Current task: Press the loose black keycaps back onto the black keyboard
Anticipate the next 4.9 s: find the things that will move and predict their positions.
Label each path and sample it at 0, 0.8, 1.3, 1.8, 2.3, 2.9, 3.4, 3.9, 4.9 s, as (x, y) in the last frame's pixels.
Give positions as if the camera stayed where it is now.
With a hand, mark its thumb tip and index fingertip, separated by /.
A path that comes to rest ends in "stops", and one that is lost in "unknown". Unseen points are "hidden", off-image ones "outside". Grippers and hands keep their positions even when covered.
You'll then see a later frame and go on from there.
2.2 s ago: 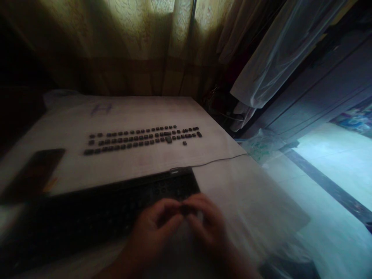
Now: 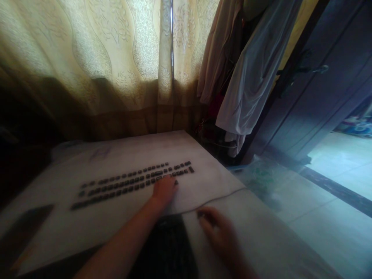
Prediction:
black keycap: (200, 214) (197, 217) (200, 217) (198, 243) (197, 250) (194, 248) (195, 248) (195, 246) (196, 242)
black keycap: (176, 182) (156, 231) (169, 256) (186, 264) (185, 242) (186, 242) (184, 239) (183, 235) (170, 199)
left hand: (179, 186)/(176, 180) (156, 235)/(161, 231) (163, 261)/(173, 253) (187, 266)/(189, 265) (188, 240)/(182, 245) (187, 241)/(184, 247) (186, 238)/(183, 243) (185, 233)/(181, 238) (167, 199)/(167, 201)
right hand: (201, 217)/(197, 213) (198, 221)/(195, 217) (201, 219)/(198, 215) (202, 250)/(195, 242) (200, 256)/(194, 246) (198, 256)/(191, 245) (198, 255)/(191, 247) (196, 252)/(191, 244) (197, 250)/(192, 239)

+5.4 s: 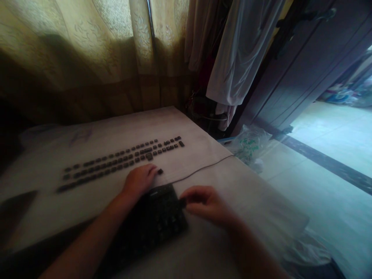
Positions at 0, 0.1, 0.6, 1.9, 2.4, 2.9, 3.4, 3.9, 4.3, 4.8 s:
black keycap: (183, 203) (182, 203) (174, 210) (172, 214) (167, 216) (170, 211) (162, 214) stops
left hand: (155, 170)/(156, 172) (154, 175)/(156, 174) (169, 220)/(172, 212) (167, 222)/(171, 213) (164, 222)/(170, 214) (151, 236)/(158, 229) (153, 236)/(160, 220) (157, 236)/(161, 218) stops
right hand: (183, 209)/(179, 202) (182, 210)/(178, 202) (175, 215)/(173, 208) (172, 217)/(175, 219) (171, 222)/(163, 213) (175, 213)/(168, 208) (169, 215)/(162, 211) stops

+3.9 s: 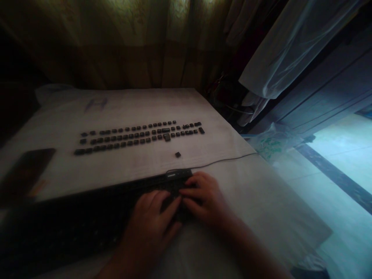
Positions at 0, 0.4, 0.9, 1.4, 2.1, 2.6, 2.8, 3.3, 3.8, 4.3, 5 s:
black keycap: (178, 154) (178, 154) (178, 154) (178, 154) (178, 154) (178, 154) (178, 154) (178, 154) (177, 154) (188, 156) (205, 183)
left hand: (174, 215)/(179, 200) (174, 215)/(180, 200) (174, 215)/(180, 200) (174, 215)/(181, 201) (174, 216)/(180, 200) (174, 216)/(180, 200) (174, 216)/(178, 200) (171, 218)/(174, 204) (170, 219)/(175, 206) (170, 219)/(175, 207) (170, 221)/(178, 215)
right hand: (185, 198)/(178, 193) (185, 197)/(179, 194) (185, 197)/(179, 194) (185, 195)/(179, 195) (191, 198)/(183, 195) (191, 196)/(183, 194) (198, 188)/(190, 185) (193, 171)/(187, 168) (180, 157)/(175, 151) (188, 157)/(184, 155) (207, 180)/(207, 190)

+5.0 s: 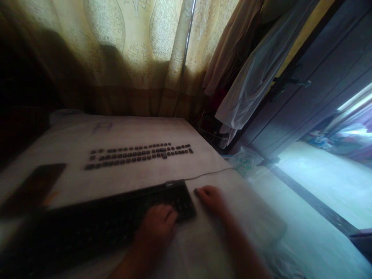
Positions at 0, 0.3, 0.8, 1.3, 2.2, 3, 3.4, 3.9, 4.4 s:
black keycap: (196, 191) (195, 194) (195, 194) (196, 195) (190, 198) (188, 196) (189, 198) (183, 199) (182, 200)
right hand: (197, 188)/(198, 197) (201, 190)/(198, 194) (198, 196)/(192, 196) (198, 200)/(192, 194) (189, 200)/(188, 197) (191, 199)/(184, 195) (191, 201)/(185, 198) (187, 203)/(180, 199) (187, 203)/(180, 200)

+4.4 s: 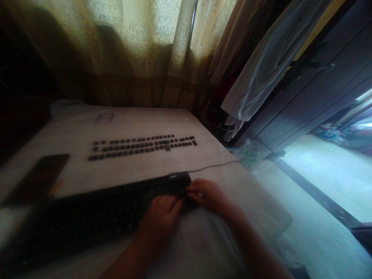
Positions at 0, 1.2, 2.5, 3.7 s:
black keyboard: (109, 211) (109, 211) (109, 211) (119, 216)
left hand: (176, 209)/(182, 202) (176, 210)/(182, 203) (176, 210)/(182, 203) (159, 219)/(163, 205)
right hand: (190, 194)/(184, 192) (189, 192)/(182, 191) (188, 192)/(183, 194) (192, 182)/(189, 178)

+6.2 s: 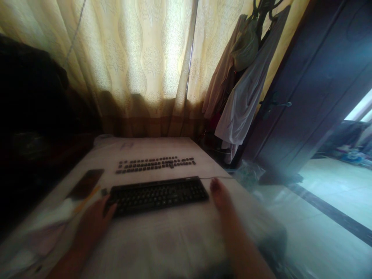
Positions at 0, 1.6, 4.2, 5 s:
left hand: (113, 204)/(111, 197) (111, 205)/(109, 197) (106, 193)/(109, 193) (107, 187)/(114, 187)
right hand: (215, 177)/(213, 176) (202, 167)/(202, 168) (201, 168)/(202, 169) (144, 165)/(142, 168)

